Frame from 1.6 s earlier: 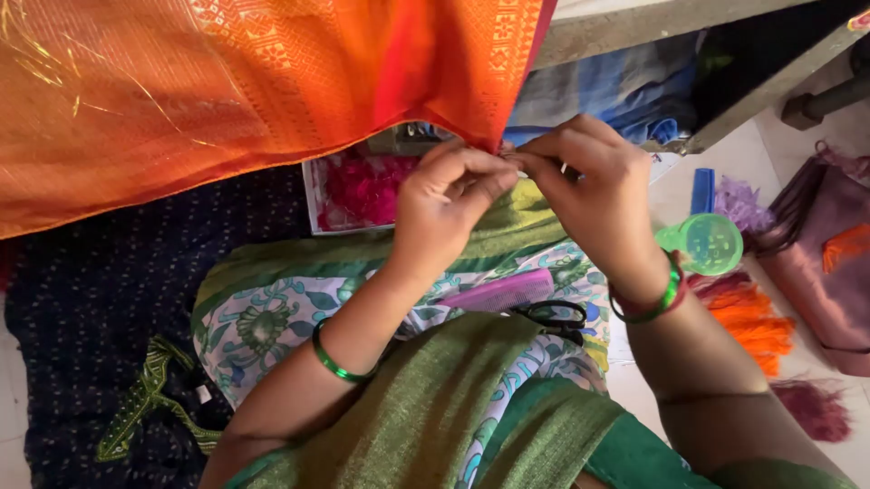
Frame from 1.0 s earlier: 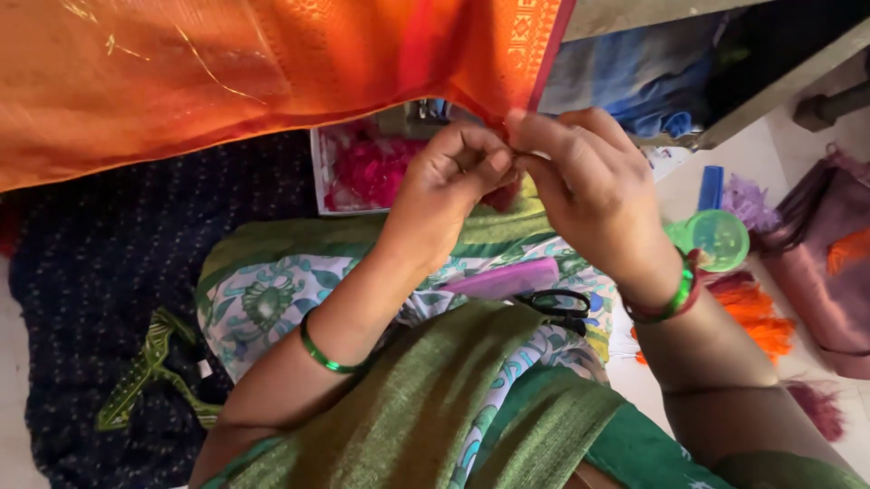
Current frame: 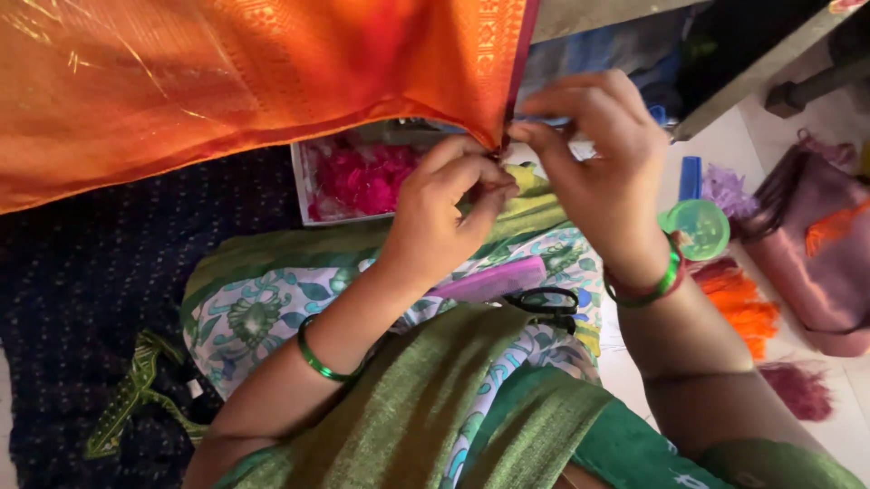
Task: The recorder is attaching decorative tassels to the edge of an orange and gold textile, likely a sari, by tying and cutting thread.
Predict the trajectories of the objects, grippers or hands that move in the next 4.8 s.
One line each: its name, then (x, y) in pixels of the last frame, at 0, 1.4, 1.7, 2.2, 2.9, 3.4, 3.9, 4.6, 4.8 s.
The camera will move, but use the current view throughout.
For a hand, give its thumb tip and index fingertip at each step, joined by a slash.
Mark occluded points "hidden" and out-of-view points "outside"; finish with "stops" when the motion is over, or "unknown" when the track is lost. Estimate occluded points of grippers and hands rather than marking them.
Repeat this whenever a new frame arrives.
orange and gold sari: (258, 75) (251, 53) (251, 53) (241, 62) (254, 68) (217, 68) stops
black-handled scissors: (538, 307) (538, 307) (538, 307) (538, 307) (538, 307) (538, 307) (538, 307) (542, 312) (574, 324)
maroon thread bundle: hidden (509, 166) (500, 174) (485, 188) (476, 207) (508, 175) (508, 175) (489, 168) (474, 152)
gold thread strand: hidden (501, 143) (532, 159) (530, 162) (526, 167) (526, 168) (498, 160) (493, 154) (485, 146)
left hand: (504, 191)/(499, 186) (476, 146)/(469, 149) (520, 159)/(520, 149) (479, 151)/(481, 154) (507, 167)/(502, 164) (483, 142)/(467, 148) (482, 185)/(479, 182) (488, 184)/(480, 180) (483, 170)/(477, 168)
right hand: (519, 120)/(534, 101) (565, 144)/(540, 134) (546, 165)/(551, 159) (506, 146)/(500, 131) (527, 195)/(525, 146) (561, 158)/(581, 156) (532, 187)/(528, 190) (572, 352)/(556, 326) (616, 347)/(604, 324)

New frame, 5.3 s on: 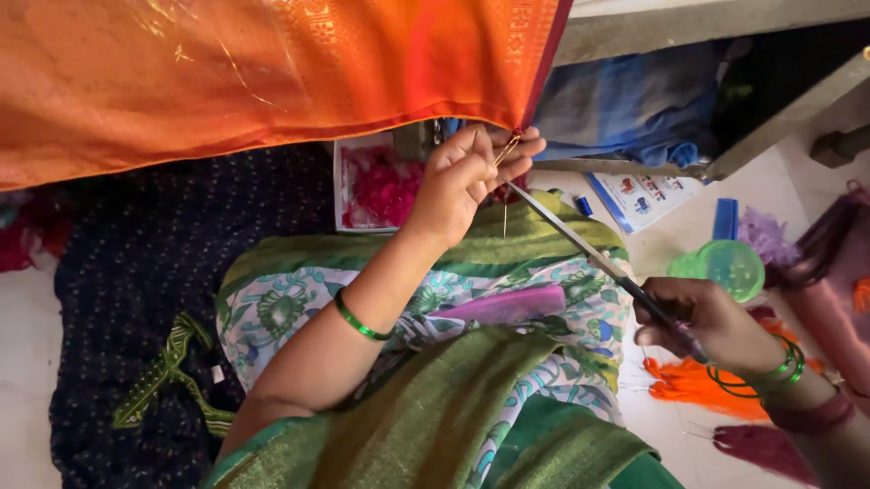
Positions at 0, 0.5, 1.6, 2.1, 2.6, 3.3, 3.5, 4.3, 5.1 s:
black-handled scissors: (618, 276) (613, 255) (648, 192) (585, 158) (582, 162) (566, 311) stops
maroon thread bundle: (506, 183) (493, 190) (502, 176) (487, 180) (486, 172) (487, 165) (509, 163) (451, 187) (583, 191)
gold thread strand: (504, 153) (488, 158) (490, 211) (484, 216) (483, 218) hidden hidden hidden hidden
left hand: (491, 166)/(485, 168) (471, 172)/(466, 171) (504, 147)/(515, 150) (497, 157)/(509, 162) (498, 157)/(510, 163) (479, 148)/(497, 156) (486, 140)/(508, 149) (483, 240)/(466, 164) (511, 234)/(515, 204)
right hand: (641, 340)/(652, 322) (632, 308)/(645, 301) (680, 263)/(703, 222) (617, 229)/(658, 178) (626, 227)/(652, 198) (573, 286)/(572, 276) (491, 256)/(496, 220) (488, 200)/(501, 194) (562, 204)/(559, 192)

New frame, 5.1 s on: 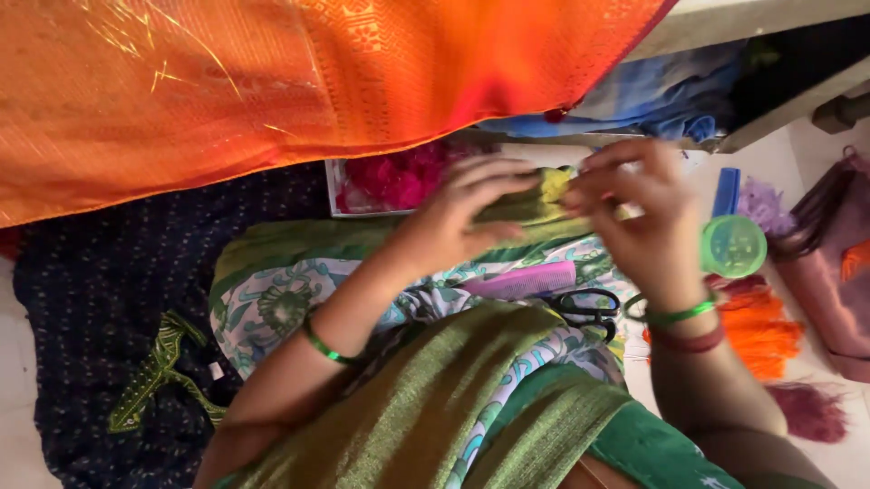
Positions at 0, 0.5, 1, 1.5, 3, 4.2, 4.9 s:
orange and gold sari: (292, 82) (292, 82) (310, 58) (293, 54) (289, 59) (293, 67) (295, 73)
maroon thread bundle: (588, 184) (664, 188) (571, 222) hidden hidden hidden (534, 224)
left hand: (521, 225)/(525, 193) (491, 230)/(475, 228) (541, 156)/(549, 148) (538, 169)/(545, 154) (529, 176)/(540, 161) (541, 177)/(547, 168) (567, 139)/(602, 144)
right hand: (579, 197)/(576, 185) outside (591, 170)/(588, 157) (569, 173)/(566, 169) (582, 174)/(572, 161) (565, 172)/(563, 172) (569, 204)/(556, 188)

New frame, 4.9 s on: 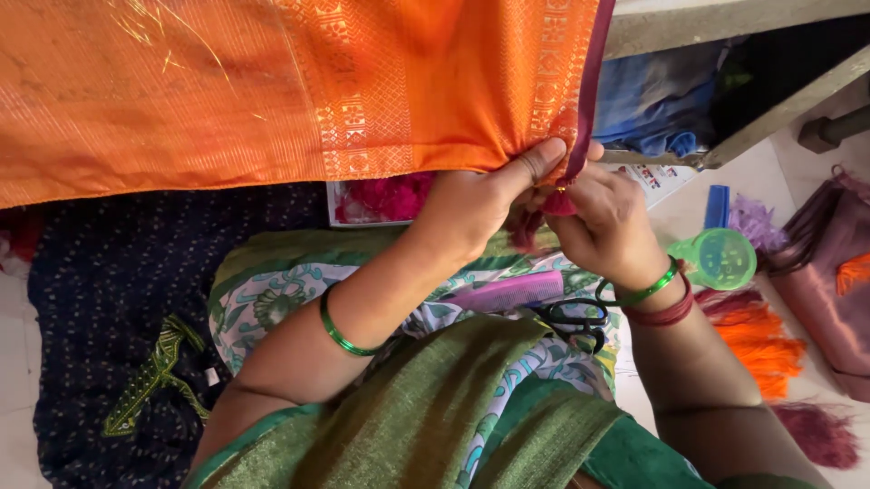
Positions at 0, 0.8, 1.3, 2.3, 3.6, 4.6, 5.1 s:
orange and gold sari: (299, 90) (304, 74) (294, 76) (298, 78) (332, 104) (317, 97) (253, 145)
pink comb: (510, 291) (510, 291) (510, 291) (510, 291) (510, 291) (510, 291) (493, 299)
maroon thread bundle: (527, 228) (507, 213) (518, 201) (550, 180) (615, 243) (540, 196) (497, 187)
left hand: (554, 145)/(588, 150) (534, 157)/(541, 164) (537, 149)/(540, 164) (532, 158)/(557, 163) (553, 202)/(567, 182) (520, 169)/(514, 154) (529, 137)/(534, 132)
right hand: (560, 209)/(546, 193) (589, 171)/(605, 148) (563, 161)/(561, 165) (614, 106)/(620, 105) (798, 350)/(785, 332) (543, 182)/(526, 194) (527, 288)/(518, 282)

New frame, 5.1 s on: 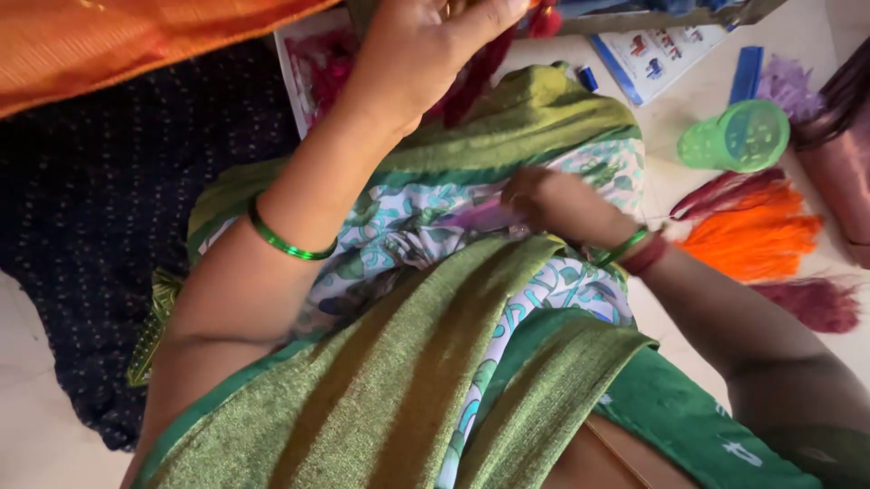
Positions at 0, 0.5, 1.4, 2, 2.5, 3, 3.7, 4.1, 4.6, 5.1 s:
orange and gold sari: (136, 34) outside outside outside outside outside outside outside outside outside
pink comb: (483, 216) (552, 173) (582, 47) (593, 85) (534, 170) (498, 216) stops
maroon thread bundle: (476, 75) (493, 50) (475, 90) (501, 46) (495, 50) (508, 118) (511, 98) (513, 86) (535, 86) (559, 101)
left hand: outside outside/(532, 5) outside/(528, 16) outside/(531, 19) outside/(527, 17) (519, 86)/(523, 102) (519, 61)/(506, 56) (524, 19)/(524, 31) (526, 11)/(545, 7) (496, 69)/(532, 18)
right hand: (522, 201)/(512, 195) (570, 174)/(540, 154) (648, 43)/(614, 14) (636, 70)/(614, 52) (561, 171)/(530, 157) outside outside (536, 87)/(496, 99) (546, 122)/(521, 145) (605, 41)/(541, 93)

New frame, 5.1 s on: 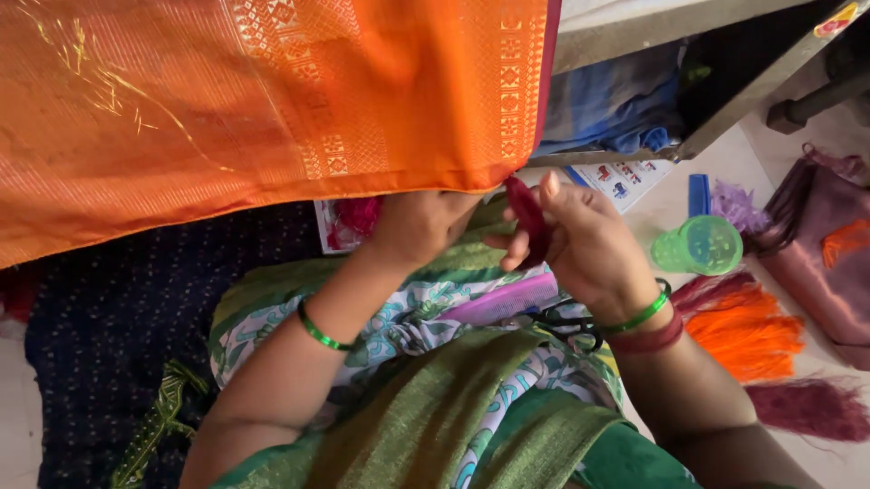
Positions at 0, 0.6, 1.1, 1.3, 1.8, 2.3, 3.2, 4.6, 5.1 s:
orange and gold sari: (272, 102) (269, 100) (277, 101) (267, 98) (270, 101) (251, 108) (209, 105) (242, 94) (266, 98)
maroon thread bundle: (527, 220) (491, 203) (479, 211) (493, 189) (490, 209) (487, 229) (512, 216) (490, 181) (505, 181)
left hand: (480, 197)/(503, 165) (497, 175)/(511, 188) (477, 187)/(482, 176) (483, 172)/(494, 176) (492, 193)/(482, 187) (496, 178)/(507, 198) (534, 166)/(528, 131) (486, 156)/(498, 167) (497, 162)/(501, 180)
right hand: (554, 182)/(513, 214) (489, 238)/(472, 225) (508, 158)/(495, 162) (497, 177)/(487, 160) (502, 154)/(485, 146) (506, 190)/(497, 197) (264, 152)/(206, 140) (589, 198)/(583, 196) (676, 171)/(664, 175)

